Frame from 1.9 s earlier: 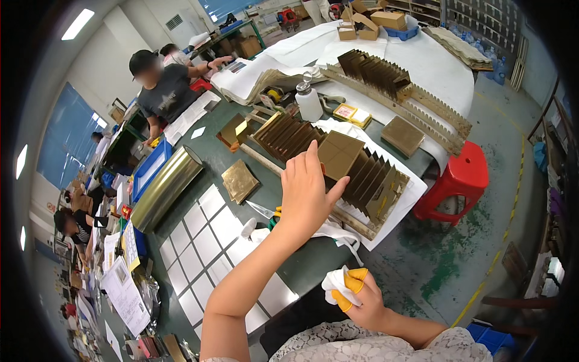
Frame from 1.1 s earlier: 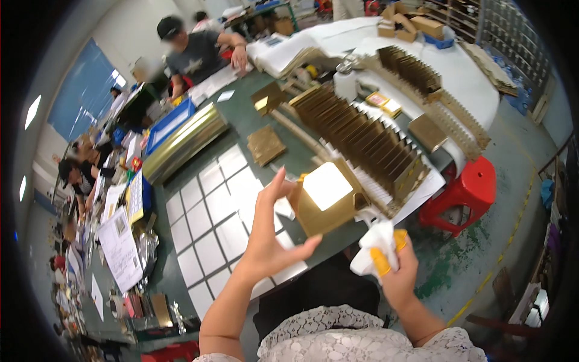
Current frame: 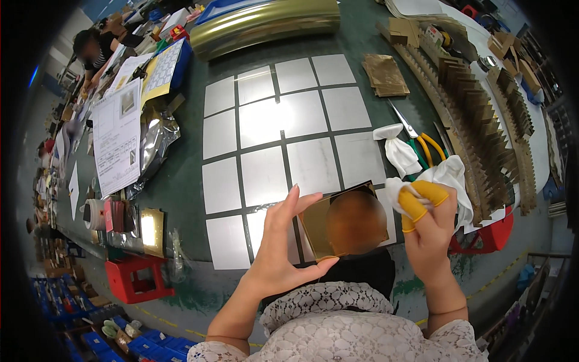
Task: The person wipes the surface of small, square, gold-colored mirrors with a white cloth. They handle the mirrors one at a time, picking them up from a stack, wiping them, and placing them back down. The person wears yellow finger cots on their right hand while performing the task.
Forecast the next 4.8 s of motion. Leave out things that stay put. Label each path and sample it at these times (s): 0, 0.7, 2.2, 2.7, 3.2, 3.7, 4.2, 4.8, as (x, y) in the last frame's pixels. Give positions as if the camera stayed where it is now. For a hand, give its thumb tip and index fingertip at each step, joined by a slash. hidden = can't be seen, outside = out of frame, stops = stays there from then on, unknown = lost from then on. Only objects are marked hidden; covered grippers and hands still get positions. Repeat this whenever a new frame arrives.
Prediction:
small gold mirror: (343, 222) (339, 224) (328, 206) (327, 209) (328, 214) (333, 217) (339, 222) (298, 203)
white wiping cloth: (404, 194) (378, 187) (376, 208) (412, 197) (425, 196) (409, 194) (383, 174) (375, 212)
left hand: (332, 256)/(297, 184) (333, 256)/(305, 188) (324, 241)/(285, 175) (319, 244)/(278, 176) (320, 250)/(282, 176) (322, 253)/(289, 179) (323, 257)/(270, 168) (253, 198)/(313, 173)
right hand: (405, 215)/(401, 192) (389, 225)/(387, 207) (376, 243)/(369, 224) (413, 225)/(405, 204) (430, 222)/(419, 197) (412, 210)/(413, 189) (378, 190)/(376, 168) (382, 215)/(386, 196)

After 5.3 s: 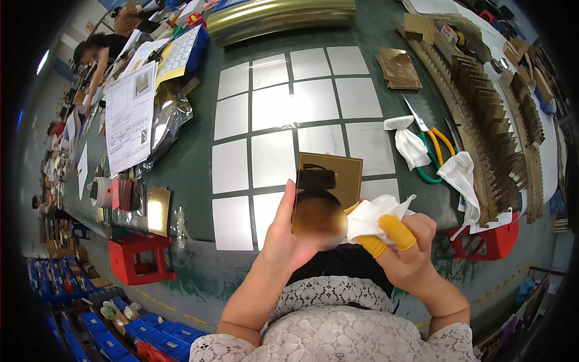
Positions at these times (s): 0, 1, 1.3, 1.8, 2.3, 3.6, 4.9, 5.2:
small gold mirror: (327, 196) (334, 206) (337, 211) (336, 208) (336, 207) (336, 208) (336, 204) (336, 203)
white wiping cloth: (375, 217) (377, 206) (375, 184) (403, 159) (381, 186) (406, 158) (383, 181) (370, 200)
left hand: (289, 179)/(337, 170) (298, 186)/(346, 183) (302, 190)/(352, 188) (301, 187)/(353, 185) (298, 187)/(348, 184) (299, 185)/(350, 179) (297, 185)/(352, 186) (298, 186)/(347, 184)
right hand: (372, 243)/(363, 234) (375, 242)/(370, 227) (377, 222)/(372, 198) (406, 195)/(398, 170) (387, 222)/(379, 198) (408, 197)/(401, 175) (393, 213)/(385, 191) (374, 237)/(367, 215)

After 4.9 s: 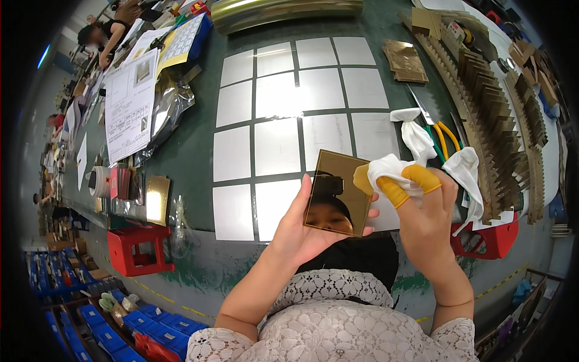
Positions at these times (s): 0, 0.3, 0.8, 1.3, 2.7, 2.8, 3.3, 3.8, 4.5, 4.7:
small gold mirror: (340, 194) (340, 193) (340, 194) (334, 193) (330, 193) (329, 193) (326, 190) (325, 182) (321, 181) (309, 178)
white wiping cloth: (389, 172) (376, 190) (369, 198) (380, 194) (409, 170) (409, 171) (421, 170) (450, 175) (460, 175) (460, 175)
wadded white cloth pad: (414, 135) (414, 135) (414, 135) (414, 135) (414, 135) (414, 135) (414, 135) (414, 135) (409, 124) (405, 119)
left hand: (301, 173)/(356, 176) (302, 175)/(352, 174) (305, 178)/(348, 178) (296, 173)/(345, 174) (288, 173)/(349, 176) (287, 172)/(346, 173) (281, 171)/(340, 167) (286, 168)/(339, 161) (284, 170)/(331, 158) (273, 171)/(316, 155)
right hand: (399, 205)/(391, 182) (378, 229)/(373, 206) (370, 240)/(365, 223) (380, 233)/(373, 215) (422, 197)/(407, 170) (422, 199)/(407, 170) (426, 199)/(418, 173) (454, 191)/(457, 175) (409, 135)/(422, 129) (408, 129)/(418, 123)

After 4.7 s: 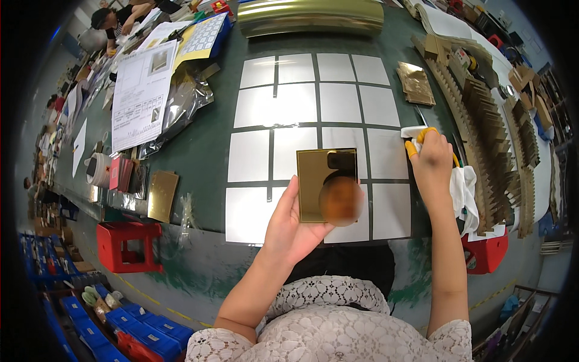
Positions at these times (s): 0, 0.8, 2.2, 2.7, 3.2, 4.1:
small gold mirror: (328, 186) (336, 189) (349, 166) (341, 183) (341, 191) (346, 191)
wadded white cloth pad: (413, 138) (381, 227) (505, 92) (420, 207) (377, 234) (431, 185)
left hand: (295, 176)/(336, 165) (306, 179)/(340, 175) (318, 159)/(346, 151) (306, 176)/(337, 168) (305, 184)/(338, 176) (315, 182)/(345, 173)
right hand: (415, 147)/(425, 142) (375, 241)/(386, 220) (510, 87)/(512, 90) (413, 224)/(422, 199) (386, 247)/(390, 237) (419, 216)/(444, 173)

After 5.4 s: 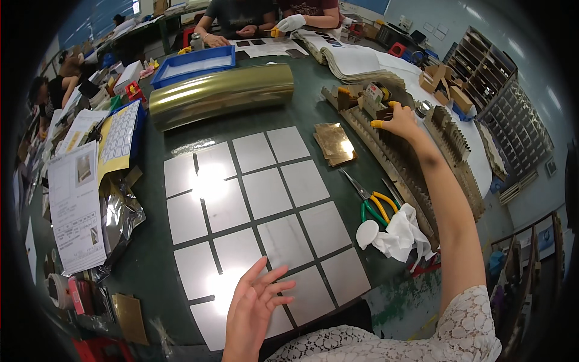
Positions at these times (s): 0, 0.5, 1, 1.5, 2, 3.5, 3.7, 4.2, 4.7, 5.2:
small gold mirror: (384, 115) (475, 128) (461, 158) (462, 168) (375, 250) (354, 279) (360, 291) (357, 291) (350, 293) (351, 290)
left hand: (250, 285)/(262, 260) (249, 273)/(257, 252) (293, 247)/(288, 236) (376, 262)/(368, 232) (361, 274)/(349, 246) (317, 293)/(321, 280) (319, 302)/(333, 295) (316, 304)/(328, 297) (312, 301)/(316, 293) (297, 288)/(307, 289)
right hand: (373, 126)/(392, 105) (466, 129)/(484, 119) (452, 161)/(469, 152) (453, 186)/(474, 147) (378, 283)/(394, 227) (383, 280)/(377, 269) (388, 284)/(385, 273) (389, 289)/(388, 276) (382, 285)/(375, 278) (384, 284)/(376, 275)

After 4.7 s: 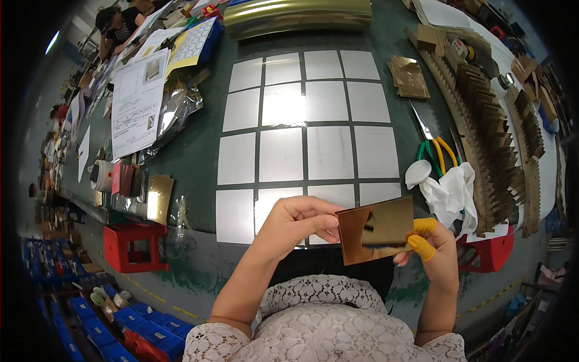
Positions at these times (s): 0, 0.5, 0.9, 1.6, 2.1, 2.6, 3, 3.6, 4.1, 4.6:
small gold mirror: (375, 230) (377, 226) (376, 228) (379, 208) (395, 212) (346, 191) (186, 191) (89, 187) hidden hidden
left hand: (332, 219)/(340, 213) (323, 198)/(333, 205) (328, 206)/(333, 208) (458, 343)/(471, 322) outside (369, 257)/(392, 215) (213, 222)/(157, 168) (99, 179)/(79, 188) (79, 176)/(72, 175) (120, 195)/(127, 185)
right hand: (411, 238)/(408, 227) (414, 237)/(410, 224) (409, 242)/(407, 226) (411, 228)/(405, 214) (429, 230)/(425, 216) (410, 221)/(408, 204) (338, 206)/(330, 184) (316, 157)/(302, 141) (352, 186)/(347, 172) (487, 171)/(509, 140)

